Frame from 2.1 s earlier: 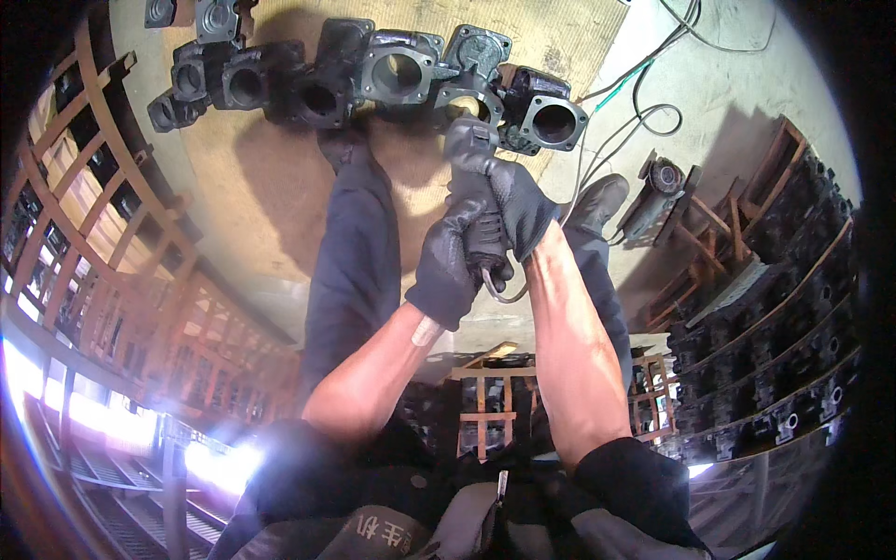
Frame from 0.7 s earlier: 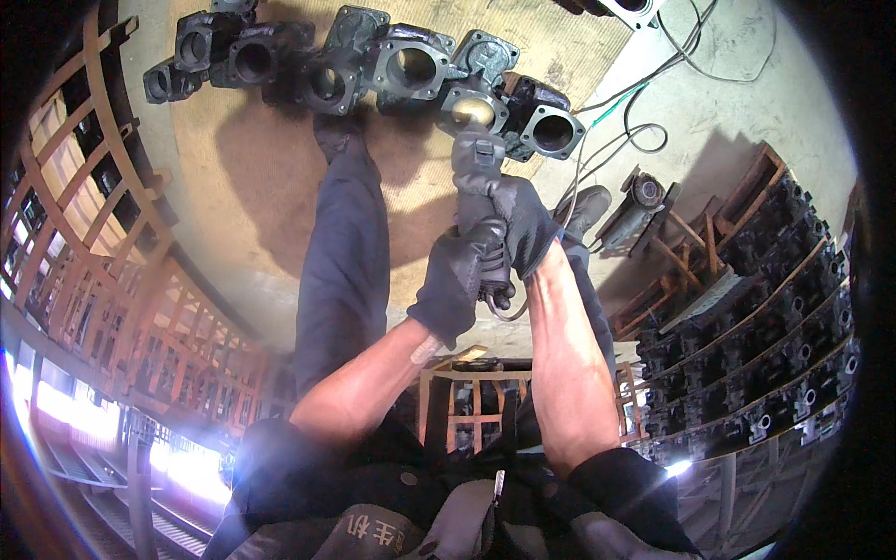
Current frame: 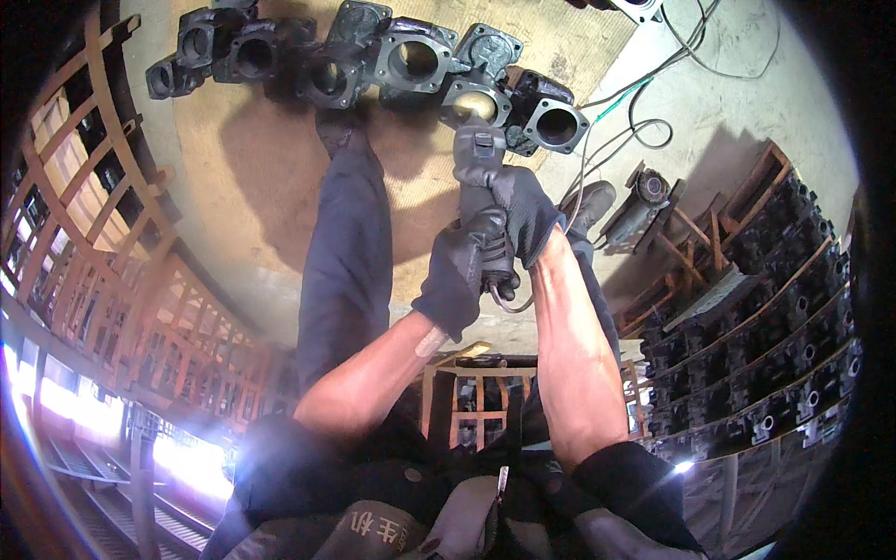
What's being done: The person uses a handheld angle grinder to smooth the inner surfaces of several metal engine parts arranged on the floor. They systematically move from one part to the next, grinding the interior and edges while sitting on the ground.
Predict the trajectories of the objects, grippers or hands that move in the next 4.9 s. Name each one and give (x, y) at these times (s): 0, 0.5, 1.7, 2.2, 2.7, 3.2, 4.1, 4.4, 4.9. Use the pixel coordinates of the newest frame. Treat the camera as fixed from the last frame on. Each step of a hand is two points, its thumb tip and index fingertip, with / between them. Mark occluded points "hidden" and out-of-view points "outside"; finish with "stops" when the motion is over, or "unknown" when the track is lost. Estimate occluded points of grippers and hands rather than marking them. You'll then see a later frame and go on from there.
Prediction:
black handheld grinder with brass wire brush: (484, 204) (484, 191) (490, 183) (488, 206) (489, 205) (488, 196) (483, 212) (488, 191) (484, 203)
left hand: (487, 223)/(498, 223) (490, 204)/(489, 218) (490, 201)/(503, 207) (492, 221)/(491, 232) (496, 224)/(494, 237) (496, 211)/(500, 222) (493, 226)/(498, 235) (496, 203)/(501, 214) (491, 215)/(501, 223)
right hand: (469, 204)/(462, 183) (470, 185)/(467, 172) (474, 162)/(469, 161) (471, 180)/(467, 185) (473, 192)/(466, 179) (474, 173)/(472, 180) (473, 189)/(463, 185) stops

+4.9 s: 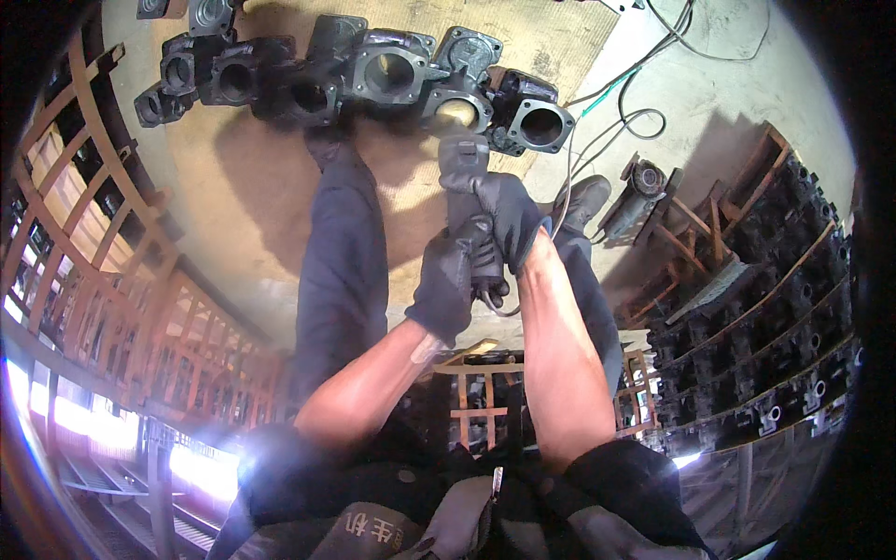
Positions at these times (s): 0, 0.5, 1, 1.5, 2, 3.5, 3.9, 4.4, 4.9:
black handheld grinder with brass wire brush: (469, 211) (469, 225) (466, 225) (466, 206) (466, 191) (405, 167) (388, 168) (394, 165) (382, 159)
left hand: (475, 225)/(486, 231) (478, 242)/(483, 247) (477, 240)/(480, 250) (470, 222)/(480, 228) (465, 210)/(483, 219) (412, 184)/(414, 199) (390, 177)/(396, 189) (387, 173)/(399, 186) (371, 168)/(388, 181)
right hand: (461, 197)/(451, 193) (451, 204)/(449, 202) (451, 215)/(445, 203) (453, 200)/(444, 193) (456, 185)/(454, 184) (383, 138)/(393, 143) (361, 130)/(369, 134) (384, 146)/(388, 138) (364, 134)/(372, 137)

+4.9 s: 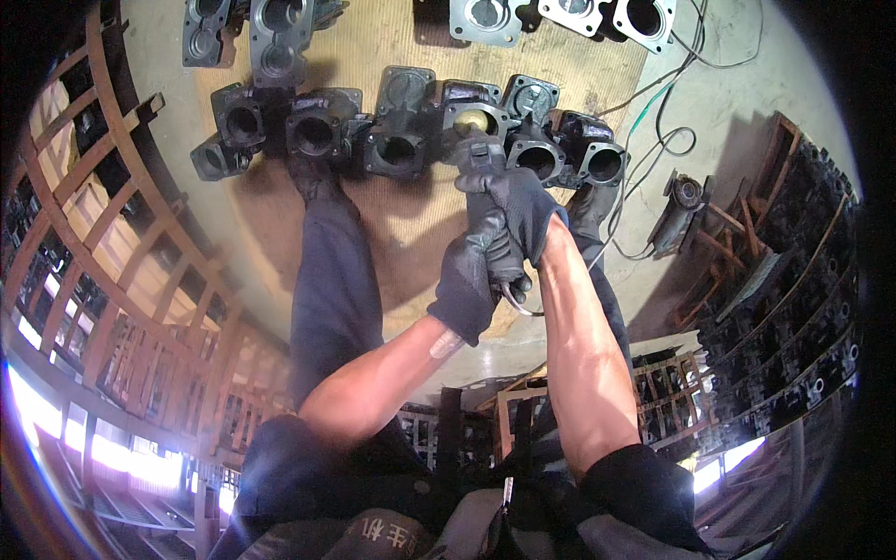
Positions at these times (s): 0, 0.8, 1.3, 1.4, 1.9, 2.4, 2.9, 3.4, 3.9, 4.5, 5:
black handheld grinder with brass wire brush: (489, 211) (493, 220) (486, 206) (491, 203) (493, 217) (489, 218) (492, 203) (492, 223) (489, 215) (493, 230) (489, 229)
left hand: (486, 221)/(502, 232) (490, 236)/(507, 243) (482, 215)/(501, 224) (487, 208)/(502, 217) (491, 225)/(510, 233) (486, 231)/(503, 240) (492, 215)/(503, 221) (495, 238)/(512, 243) (495, 232)/(506, 237) (499, 247)/(508, 255) (498, 247)/(507, 253)
right hand: (467, 188)/(470, 189) (474, 208)/(468, 194) (464, 183)/(467, 185) (468, 175)/(471, 180) (468, 191)/(475, 197) (463, 194)/(473, 197) (468, 184)/(479, 187) (470, 199)/(478, 198) (468, 191)/(473, 189) (479, 218)/(476, 212) (470, 206)/(473, 212)

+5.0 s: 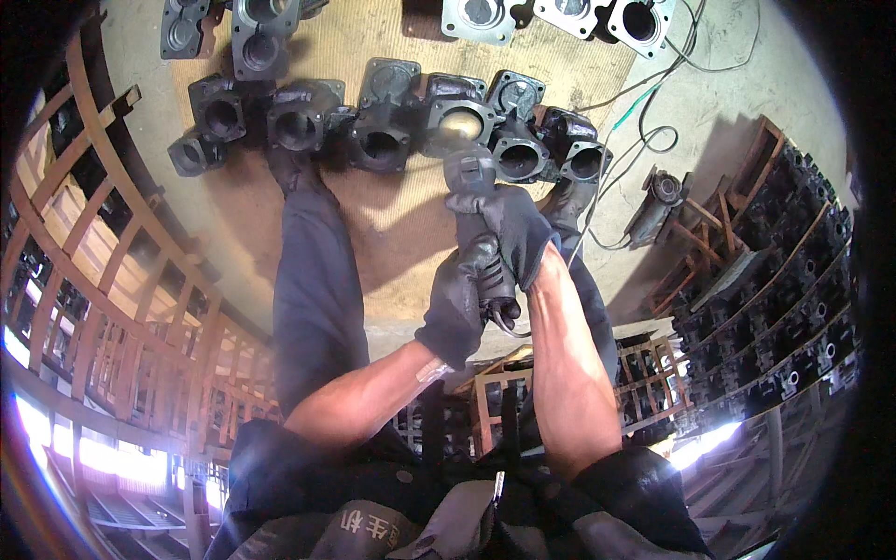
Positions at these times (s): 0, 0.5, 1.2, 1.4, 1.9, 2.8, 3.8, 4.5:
black handheld grinder with brass wire brush: (477, 228) (477, 222) (475, 195) (479, 215) (477, 208) (481, 231) (476, 223) (447, 267)
left hand: (487, 247)/(495, 254) (479, 240)/(493, 246) (472, 205)/(490, 213) (481, 233)/(496, 240) (477, 219)/(493, 226) (486, 249)/(499, 254) (483, 231)/(497, 245) (468, 295)/(462, 307)
right hand: (458, 205)/(461, 210) (454, 199)/(458, 198) (450, 169)/(458, 174) (454, 188)/(462, 194) (454, 183)/(456, 177) (462, 202)/(467, 213) (457, 195)/(464, 201) (426, 255)/(436, 253)

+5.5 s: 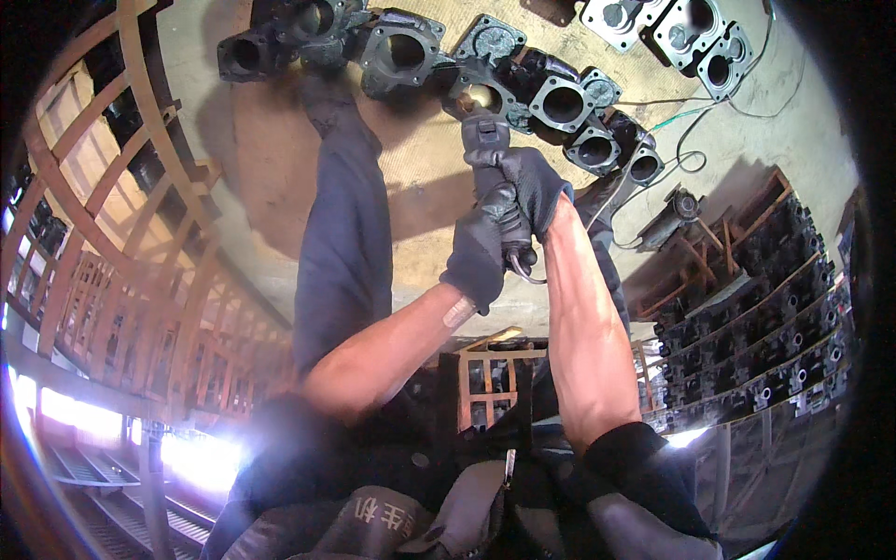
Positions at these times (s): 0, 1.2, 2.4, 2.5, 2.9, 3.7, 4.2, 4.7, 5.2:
left hand: (503, 196)/(515, 211) (499, 201)/(517, 208) (492, 204)/(510, 208) (491, 205)/(509, 208) (491, 207)/(505, 210) (495, 214)/(506, 225) (496, 210)/(505, 220) (492, 187)/(507, 198) (495, 206)/(512, 218)

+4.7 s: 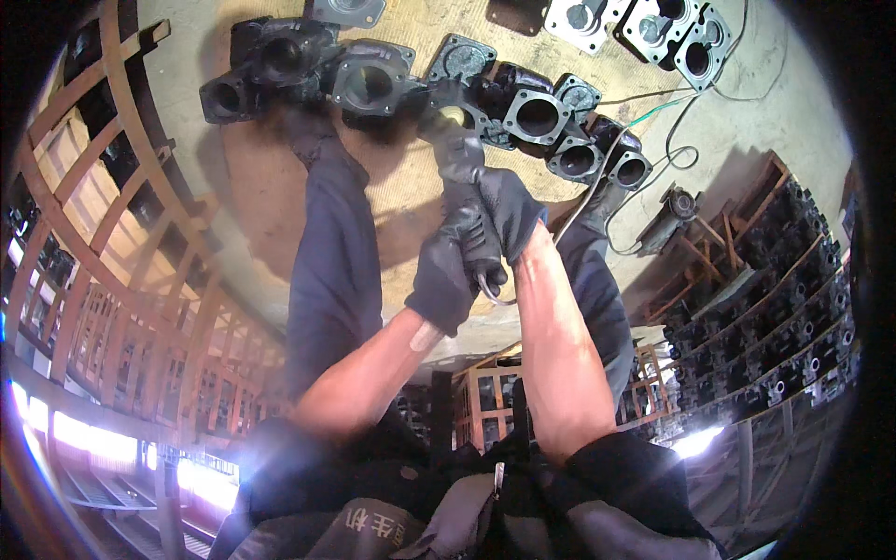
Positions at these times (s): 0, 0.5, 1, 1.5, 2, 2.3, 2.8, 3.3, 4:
black handheld grinder with brass wire brush: (468, 202) (467, 217) (465, 215) (464, 207) (462, 218) (460, 211) (461, 213) (463, 216) (471, 226)
left hand: (464, 210)/(481, 219) (466, 229)/(484, 240) (461, 225)/(476, 231) (459, 217)/(476, 224) (459, 229)/(474, 232) (451, 223)/(470, 227) (455, 224)/(471, 231) (460, 226)/(478, 239) (472, 240)/(489, 247)
right hand: (457, 189)/(450, 187) (455, 190)/(451, 200) (453, 189)/(447, 194) (454, 184)/(445, 185) (451, 191)/(443, 198) (448, 189)/(440, 194) (448, 194)/(445, 197) (452, 192)/(449, 199) (462, 208)/(454, 208)

